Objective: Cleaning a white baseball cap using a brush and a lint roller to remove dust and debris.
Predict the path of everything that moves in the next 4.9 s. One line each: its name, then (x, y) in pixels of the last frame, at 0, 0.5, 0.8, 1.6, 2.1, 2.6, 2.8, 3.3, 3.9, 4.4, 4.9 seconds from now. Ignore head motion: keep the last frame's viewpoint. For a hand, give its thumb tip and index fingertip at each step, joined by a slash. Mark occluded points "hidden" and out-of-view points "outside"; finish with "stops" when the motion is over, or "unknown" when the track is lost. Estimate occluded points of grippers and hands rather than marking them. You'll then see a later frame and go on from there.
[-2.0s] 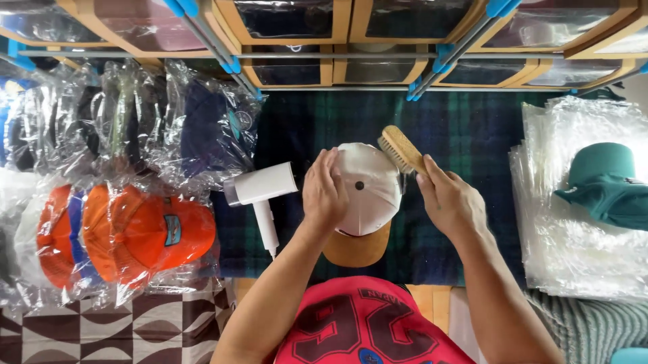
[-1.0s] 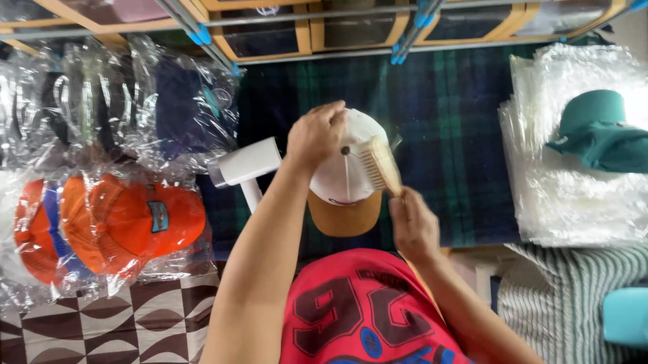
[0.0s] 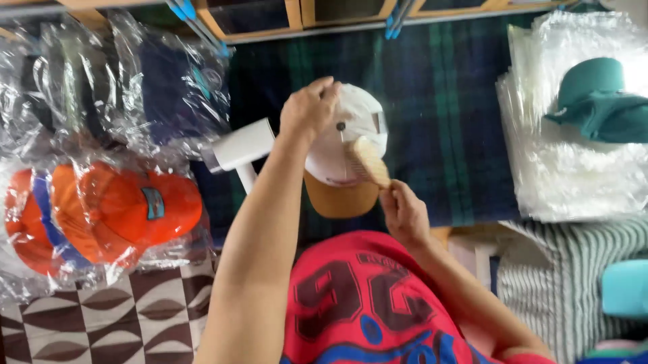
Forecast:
wooden cleaning brush: (371, 164) (387, 149) (394, 151) (384, 107) (403, 86) (356, 109) (377, 92) (363, 89) (367, 81) (359, 76) (335, 96)
white baseball cap with tan brim: (343, 149) (341, 150) (339, 150) (342, 150) (344, 144) (343, 141) (344, 141) (343, 139) (347, 140) (342, 141) (337, 135)
left hand: (338, 85)/(331, 82) (333, 103)/(337, 89) (331, 87)/(326, 82) (323, 85)/(319, 77) (344, 139)/(326, 113) (332, 139)/(319, 117) (331, 138)/(318, 114) (329, 136)/(316, 115) (330, 137)/(319, 117) (329, 138)/(318, 116) (356, 129)/(356, 134)
right hand: (384, 191)/(387, 184) (398, 182)/(402, 178) (398, 178)/(396, 180) (400, 138)/(402, 133) (421, 114)/(415, 117) (381, 132)/(384, 121) (402, 113)/(399, 117) (388, 112)/(385, 113) (389, 98)/(393, 108) (395, 101)/(385, 114) (352, 145)/(353, 126)

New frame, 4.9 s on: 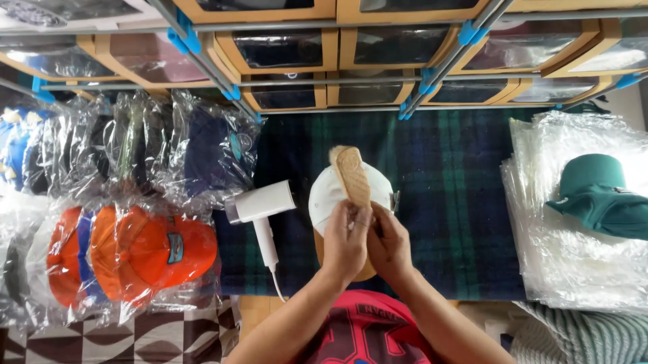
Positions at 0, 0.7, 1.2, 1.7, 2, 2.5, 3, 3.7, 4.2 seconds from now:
wooden cleaning brush: (351, 177) (366, 165) (375, 160) (336, 165) (341, 173) (303, 200) (306, 226) (304, 218) (332, 202)
left hand: (367, 208)/(368, 212) (347, 175)/(340, 177) (361, 163)/(354, 169) (321, 179)/(314, 185) (328, 193)/(323, 192) (295, 221)/(298, 228) (302, 249)/(305, 251) (299, 234)/(304, 242) (318, 224)/(311, 232)
right hand: (363, 221)/(365, 205) (349, 236)/(348, 229) (348, 236)/(347, 228) (347, 239)/(350, 233) (348, 236)/(351, 231) (357, 233)/(355, 230) (365, 192)/(358, 186) (374, 184)/(367, 179) (376, 184)/(370, 179)

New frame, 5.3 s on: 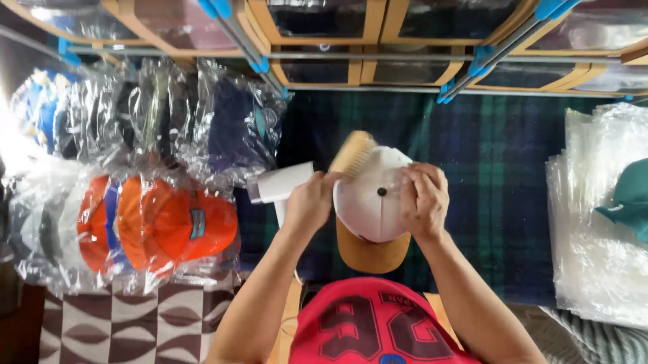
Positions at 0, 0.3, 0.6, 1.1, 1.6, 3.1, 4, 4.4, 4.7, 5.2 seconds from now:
wooden cleaning brush: (350, 156) (318, 155) (343, 161) (412, 157) (385, 218) (432, 247) (381, 261) (388, 258) (364, 262) (410, 215)
white baseball cap with tan brim: (376, 207) (377, 206) (385, 194) (383, 210) (382, 214) (379, 220) stops
left hand: (343, 171)/(334, 184) (314, 181)/(324, 196) (365, 193)/(363, 200) (365, 199)/(365, 187) (367, 167)/(372, 151) stops
right hand: (409, 176)/(403, 173) (395, 187)/(397, 175) (376, 216)/(374, 180) (421, 154)/(424, 164) (397, 248)/(410, 238) (443, 266)/(451, 263) (405, 269)/(413, 264) (411, 264)/(420, 257) (390, 271)/(400, 267) (412, 244)/(417, 246)

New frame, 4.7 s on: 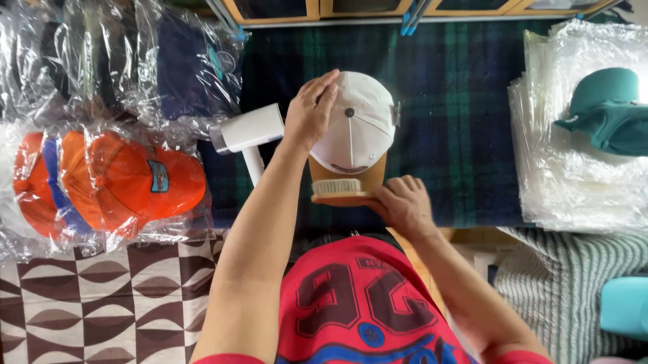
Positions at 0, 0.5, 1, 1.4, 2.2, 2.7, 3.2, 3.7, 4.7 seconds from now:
wooden cleaning brush: (340, 193) (382, 143) (416, 149) (329, 159) (275, 131) (327, 152) (335, 183) (313, 166) (279, 144)
left hand: (335, 86)/(337, 70) (336, 90)/(340, 75) (301, 67)/(291, 57) (322, 168)/(324, 154) (276, 144)/(272, 147) (322, 166)/(311, 165) (320, 194)/(316, 185) (313, 159)/(303, 159) (253, 154)/(247, 157)
right hand: (367, 199)/(376, 194) (386, 171)/(391, 173) (417, 177)/(418, 190) (332, 203)/(339, 195) (349, 82)/(340, 72) (348, 77)/(346, 67) stops

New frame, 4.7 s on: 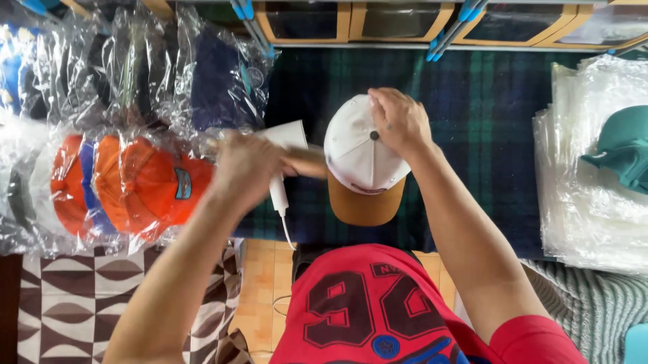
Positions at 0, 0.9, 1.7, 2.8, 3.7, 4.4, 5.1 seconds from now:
wooden cleaning brush: (302, 162) (325, 159) (310, 146) (357, 134) (352, 124) (398, 147) (375, 210)
left hand: (276, 169)/(270, 172) (322, 178)/(321, 181) (304, 169)/(297, 149) (346, 171)/(342, 142) (330, 184)/(319, 164) (356, 119)/(363, 102) (357, 114)/(362, 98)
right hand: (376, 101)/(369, 92) (375, 103)/(370, 94) (375, 100)/(377, 91) (380, 97)/(381, 96) (380, 154)/(383, 142) (406, 182)/(407, 179) (400, 226)/(403, 215)

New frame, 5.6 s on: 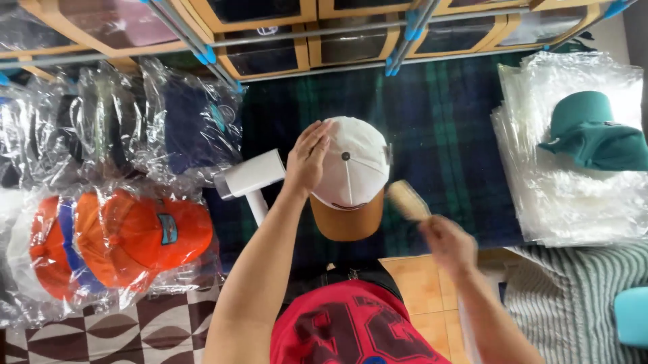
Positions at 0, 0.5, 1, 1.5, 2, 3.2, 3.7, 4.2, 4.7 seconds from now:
wooden cleaning brush: (409, 201) (424, 168) (426, 161) (426, 161) hidden (431, 176) (354, 178) (339, 172) (322, 214)
white baseball cap with tan brim: (349, 177) (348, 178) (348, 173) (339, 107) (347, 118) (351, 192) (357, 189) stops
left hand: (326, 136)/(328, 121) (305, 155)/(292, 147) (305, 149)/(305, 147) (299, 89)/(294, 92) (297, 131)/(290, 115) (305, 204)/(302, 203) (325, 211)/(316, 199) (329, 222)/(323, 212) (331, 224)/(323, 213)
right hand: (422, 227)/(427, 219) (416, 192)/(422, 183) (382, 156)/(385, 147) (372, 92)/(372, 92) (406, 98)/(406, 93) (421, 199)/(446, 177) (375, 200)/(377, 188) (356, 188)/(362, 184) (338, 224)/(352, 215)

